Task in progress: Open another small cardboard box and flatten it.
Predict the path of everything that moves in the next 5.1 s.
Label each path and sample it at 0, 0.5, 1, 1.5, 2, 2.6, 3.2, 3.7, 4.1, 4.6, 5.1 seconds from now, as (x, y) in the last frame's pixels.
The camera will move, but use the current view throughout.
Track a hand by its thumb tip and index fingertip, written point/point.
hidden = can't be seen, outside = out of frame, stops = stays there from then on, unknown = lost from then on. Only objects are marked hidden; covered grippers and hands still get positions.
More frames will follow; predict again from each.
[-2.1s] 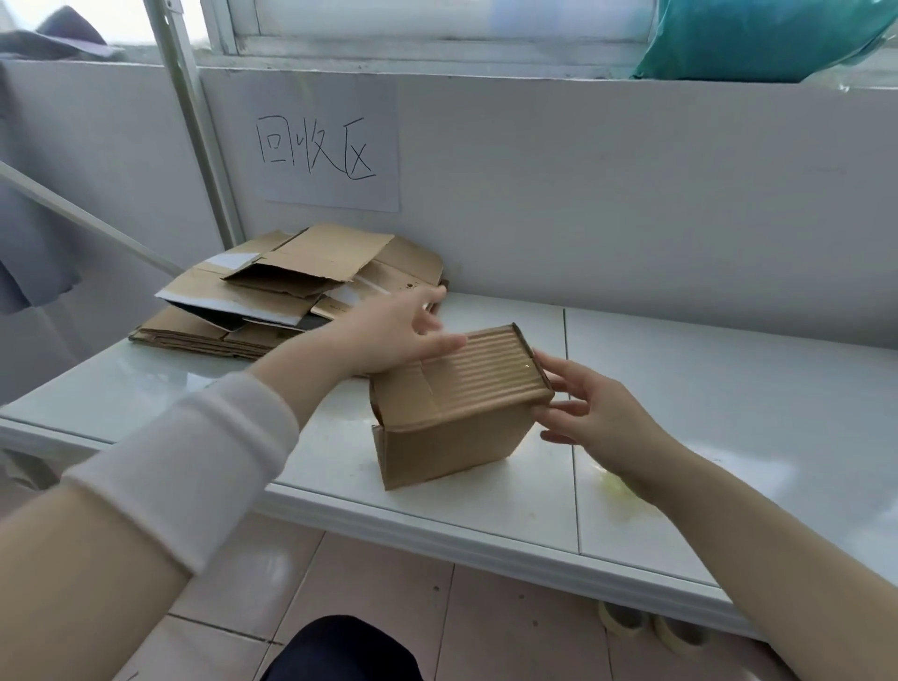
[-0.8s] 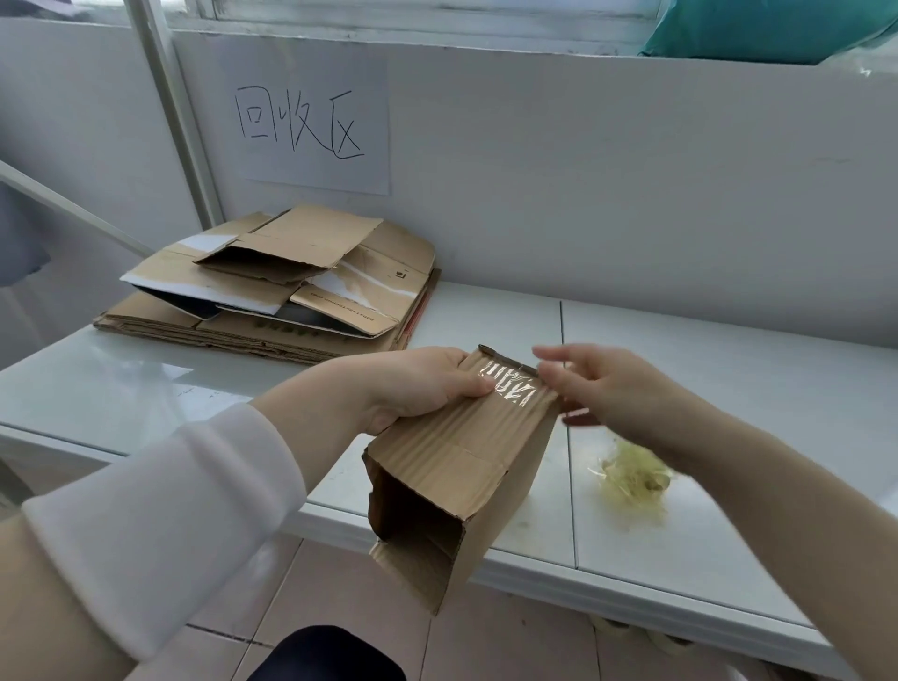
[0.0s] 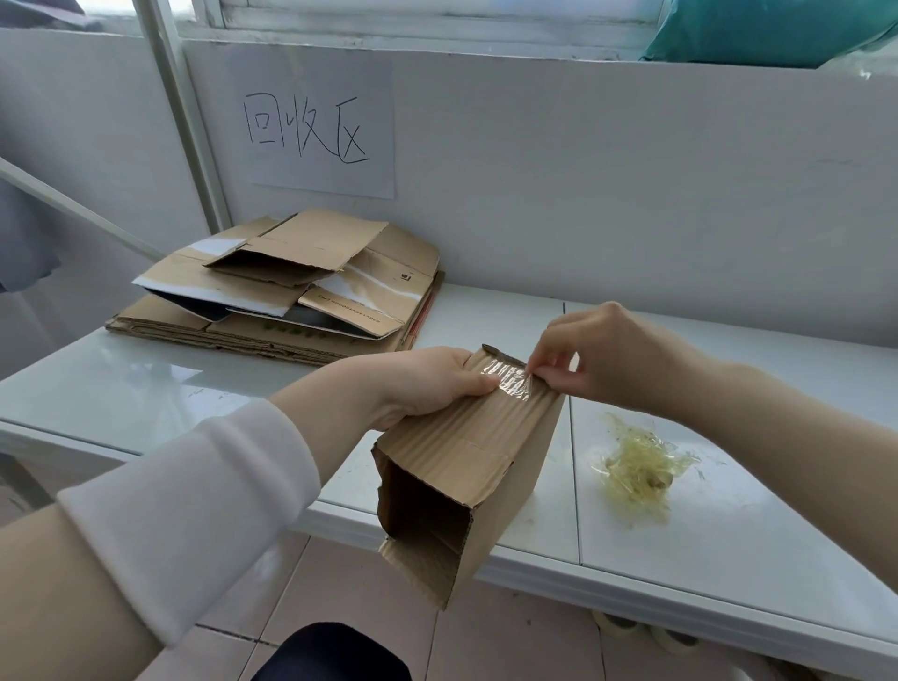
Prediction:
small brown cardboard box: (467, 466) (468, 465) (464, 405) (470, 419) (461, 394) (419, 418) (427, 432) (438, 429) (450, 433) (526, 393) (562, 365)
strip of clear tape: (508, 378) (505, 373) (531, 301) (524, 311) (530, 314) (472, 358) (476, 357) (475, 353) (499, 351) (628, 310) (667, 290)
left hand: (506, 372)/(505, 393) (505, 369)/(507, 389) (500, 333)/(516, 283) (519, 334)/(518, 297) (468, 334)/(484, 297) (443, 425)/(400, 350) (397, 446)/(409, 376) (404, 465)/(429, 378) (488, 437)/(457, 325) (548, 430)/(519, 280) (562, 425)/(523, 278)
right hand: (536, 371)/(531, 379) (523, 375)/(522, 378) (550, 297)/(542, 312) (506, 325)/(515, 304) (528, 270)/(529, 290) (490, 299)/(487, 315) (475, 357)/(477, 364) (478, 374)/(466, 360) (485, 358)/(502, 360) (647, 306)/(656, 314) (714, 272)/(720, 280)

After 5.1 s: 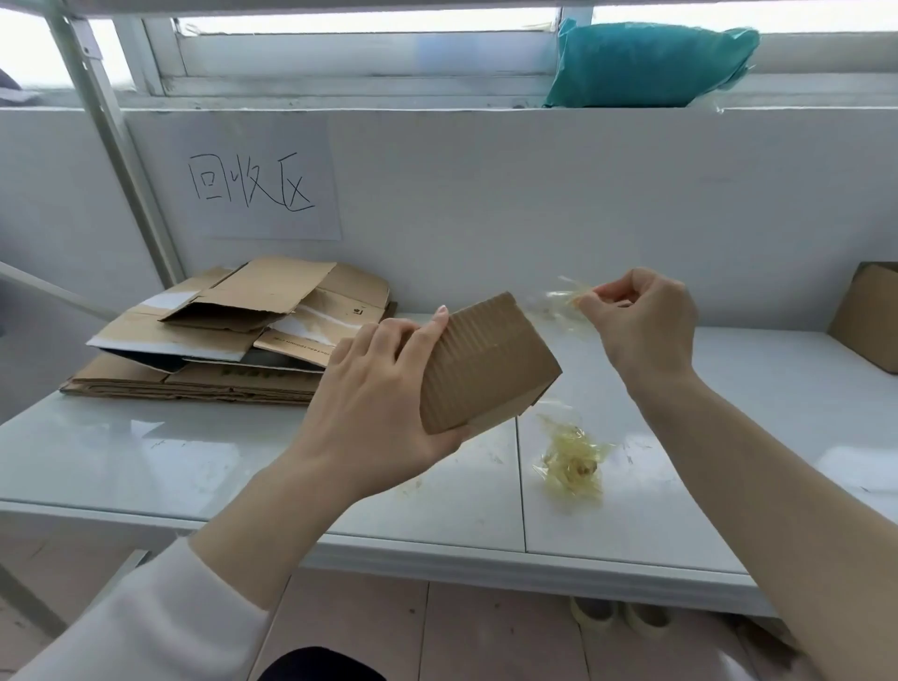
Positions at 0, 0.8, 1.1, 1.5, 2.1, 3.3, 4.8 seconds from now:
small brown cardboard box: (474, 376) (443, 352) (484, 351) (452, 383) (419, 404) (360, 452) (289, 373)
strip of clear tape: (564, 305) (553, 435) hidden hidden hidden hidden hidden
left hand: (474, 426)/(438, 308) (456, 377)/(369, 297) (510, 412)/(435, 311) (449, 382)/(397, 319) (397, 351)/(407, 242) (312, 395)/(302, 389) (229, 355)/(224, 343)
right hand: (598, 287)/(604, 293) (565, 399)/(562, 392) (480, 336)/(507, 339) (508, 357)/(475, 378) (492, 332)/(472, 323) (437, 451)/(468, 418) (387, 389)/(392, 399)

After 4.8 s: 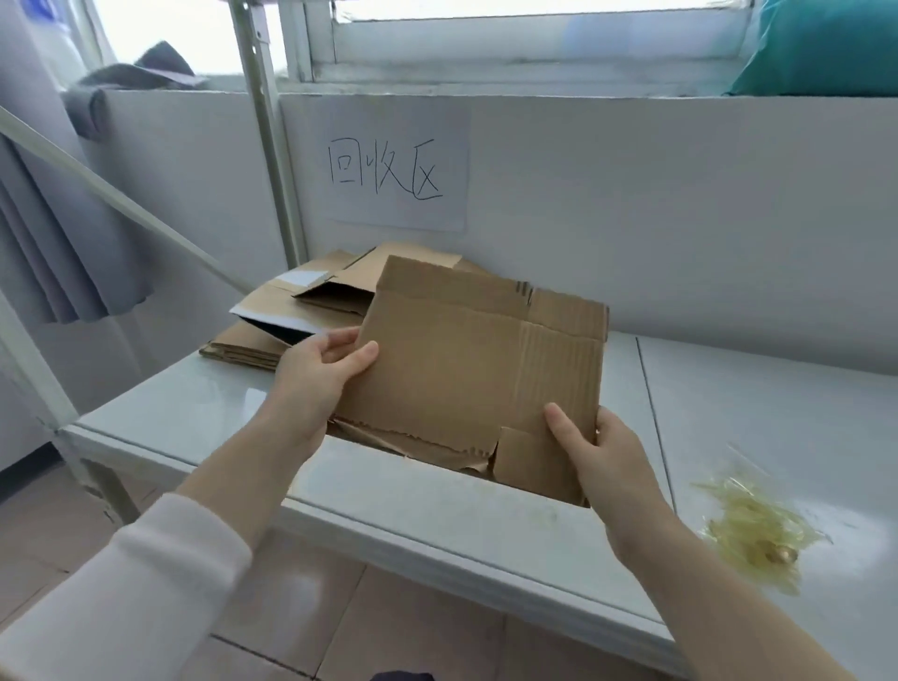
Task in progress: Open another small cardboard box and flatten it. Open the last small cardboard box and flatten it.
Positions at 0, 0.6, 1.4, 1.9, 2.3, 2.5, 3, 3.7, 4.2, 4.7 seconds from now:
small brown cardboard box: (477, 376) (392, 279) (395, 280) (372, 275) stops
small brown cardboard box: outside outside outside outside outside outside outside outside (707, 411) (617, 474)
strip of clear tape: hidden hidden hidden hidden hidden hidden hidden outside (721, 491) (624, 512)
left hand: (377, 342)/(371, 328) (338, 269)/(326, 271) (368, 259)/(363, 255) (823, 429)/(817, 416) outside outside outside outside (716, 380)/(699, 327) (606, 457)/(618, 417)
right hand: (547, 404)/(547, 416) (408, 274)/(434, 283) (443, 282)/(463, 286) outside outside outside outside outside (799, 405)/(774, 332) (664, 460)/(625, 425)

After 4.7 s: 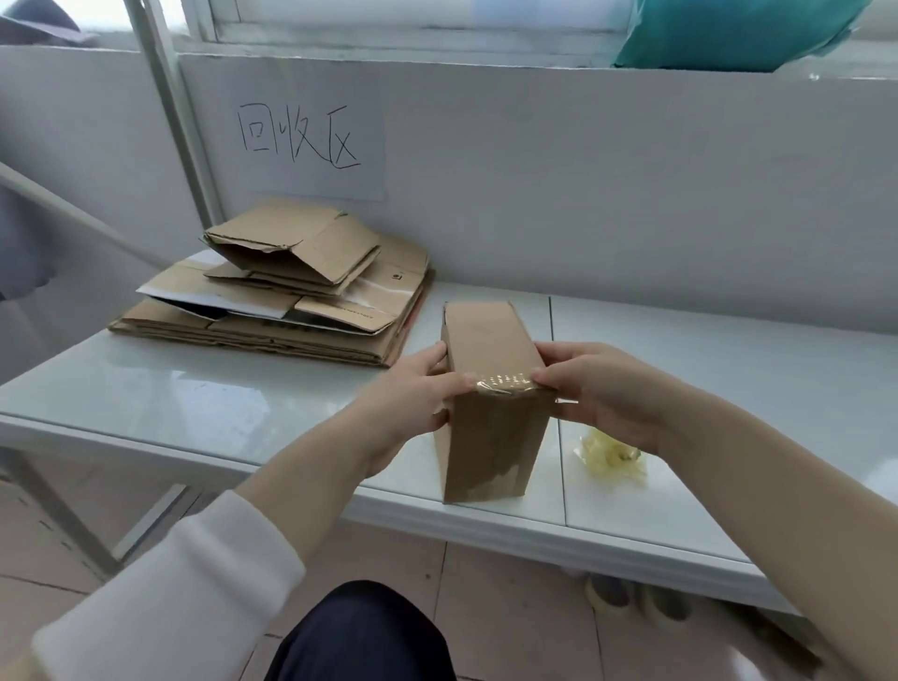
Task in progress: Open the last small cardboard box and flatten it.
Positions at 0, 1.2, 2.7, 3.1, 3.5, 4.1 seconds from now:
small brown cardboard box: (494, 400) (490, 398) (485, 459) (492, 459) (496, 456) (503, 458)
strip of clear tape: (494, 428) (492, 441) (494, 358) stops
left hand: (476, 383)/(489, 350) (478, 394)/(456, 340) (488, 366)/(486, 365) (490, 368)/(483, 363) stops
right hand: (525, 382)/(500, 358) (523, 392)/(519, 368) (513, 368)/(499, 349) (510, 367)/(504, 346) (523, 350)/(516, 347) (495, 333)/(510, 339)

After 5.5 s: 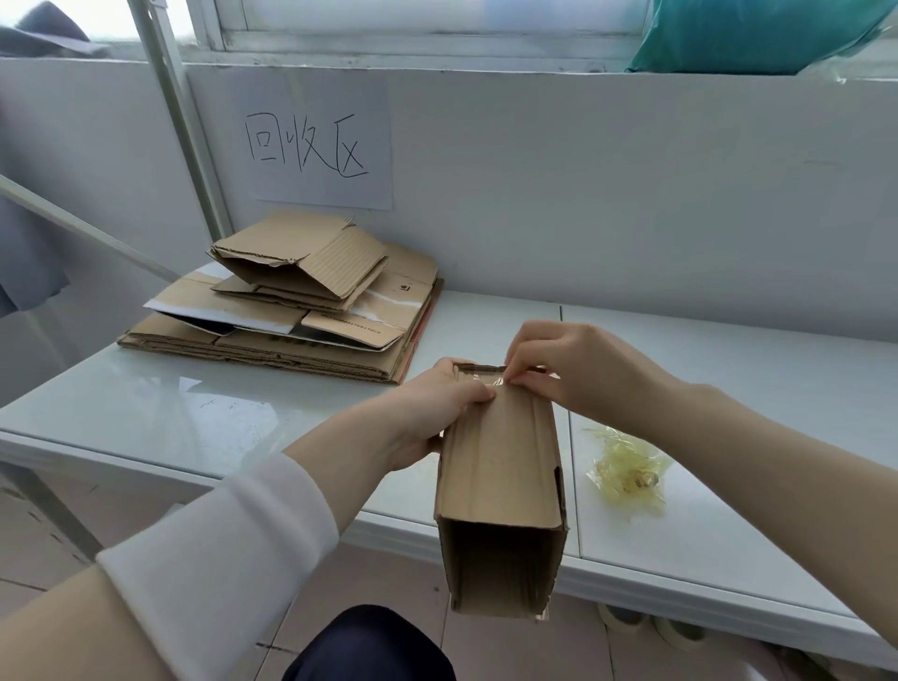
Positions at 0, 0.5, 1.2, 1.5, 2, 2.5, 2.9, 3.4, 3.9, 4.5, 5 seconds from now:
small brown cardboard box: (501, 484) (497, 449) (454, 419) (456, 417) (457, 418) (461, 420) (493, 410) (489, 357) (496, 355) (544, 360) (520, 341)
strip of clear tape: (491, 381) (517, 332) (463, 349) (457, 355) (488, 326) (477, 345) (535, 319) (678, 293) (600, 422) hidden hidden
left hand: (499, 387)/(489, 384) (501, 360)/(507, 329) (466, 387)/(429, 361) (461, 387)/(432, 350) (457, 387)/(453, 347) (470, 393)/(457, 349) (517, 397)/(459, 307) (513, 376)/(452, 261) (508, 373)/(432, 280) (553, 378)/(496, 290) (440, 303)/(450, 221)
right hand: (509, 374)/(508, 378) (526, 290)/(520, 303) (453, 347)/(444, 358) (484, 319)/(474, 326) (505, 280)/(495, 292) (471, 344)/(490, 325) (539, 291)/(541, 300) (700, 251)/(702, 274) (617, 414)/(611, 402) (567, 361)/(543, 350) (575, 354)/(564, 287)

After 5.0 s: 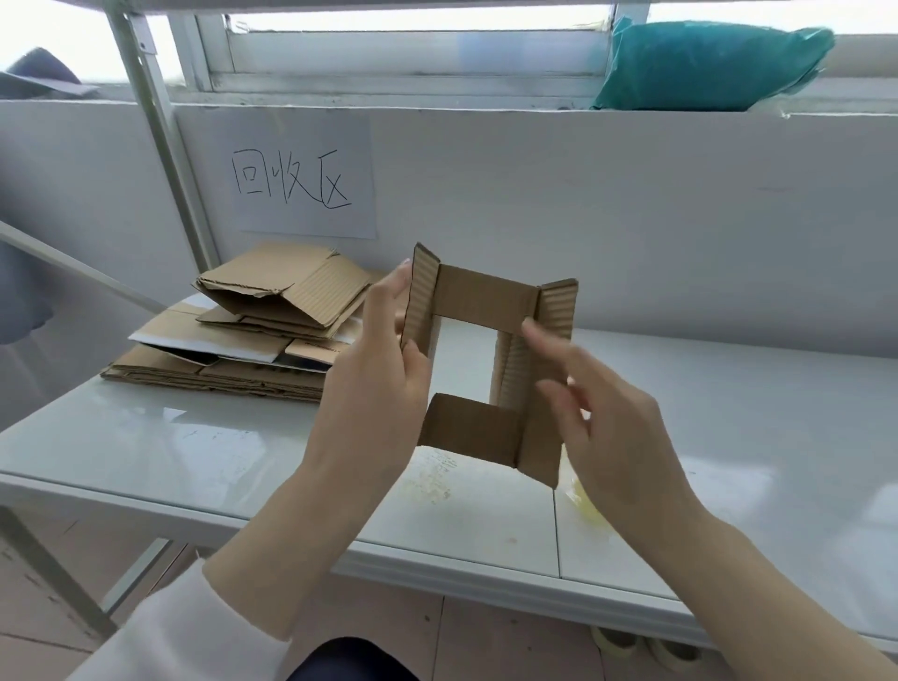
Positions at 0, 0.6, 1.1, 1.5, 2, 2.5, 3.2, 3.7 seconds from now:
small brown cardboard box: (488, 368) (429, 389) (408, 466) (410, 508) (420, 511) (415, 505) (303, 307) (302, 304)
left hand: (412, 334)/(419, 258) (400, 364)/(388, 291) (317, 469)/(359, 453) (371, 502)/(378, 488) (401, 451)/(392, 415) (367, 481)/(334, 438) (239, 293)/(232, 291) (258, 291)/(239, 289)
right hand: (540, 379)/(526, 316) (482, 428)/(498, 420) (515, 485)/(488, 455) (457, 558)/(477, 561) (435, 505)/(461, 445) (431, 496)/(461, 449) (354, 328)/(374, 328) (312, 305)/(347, 320)

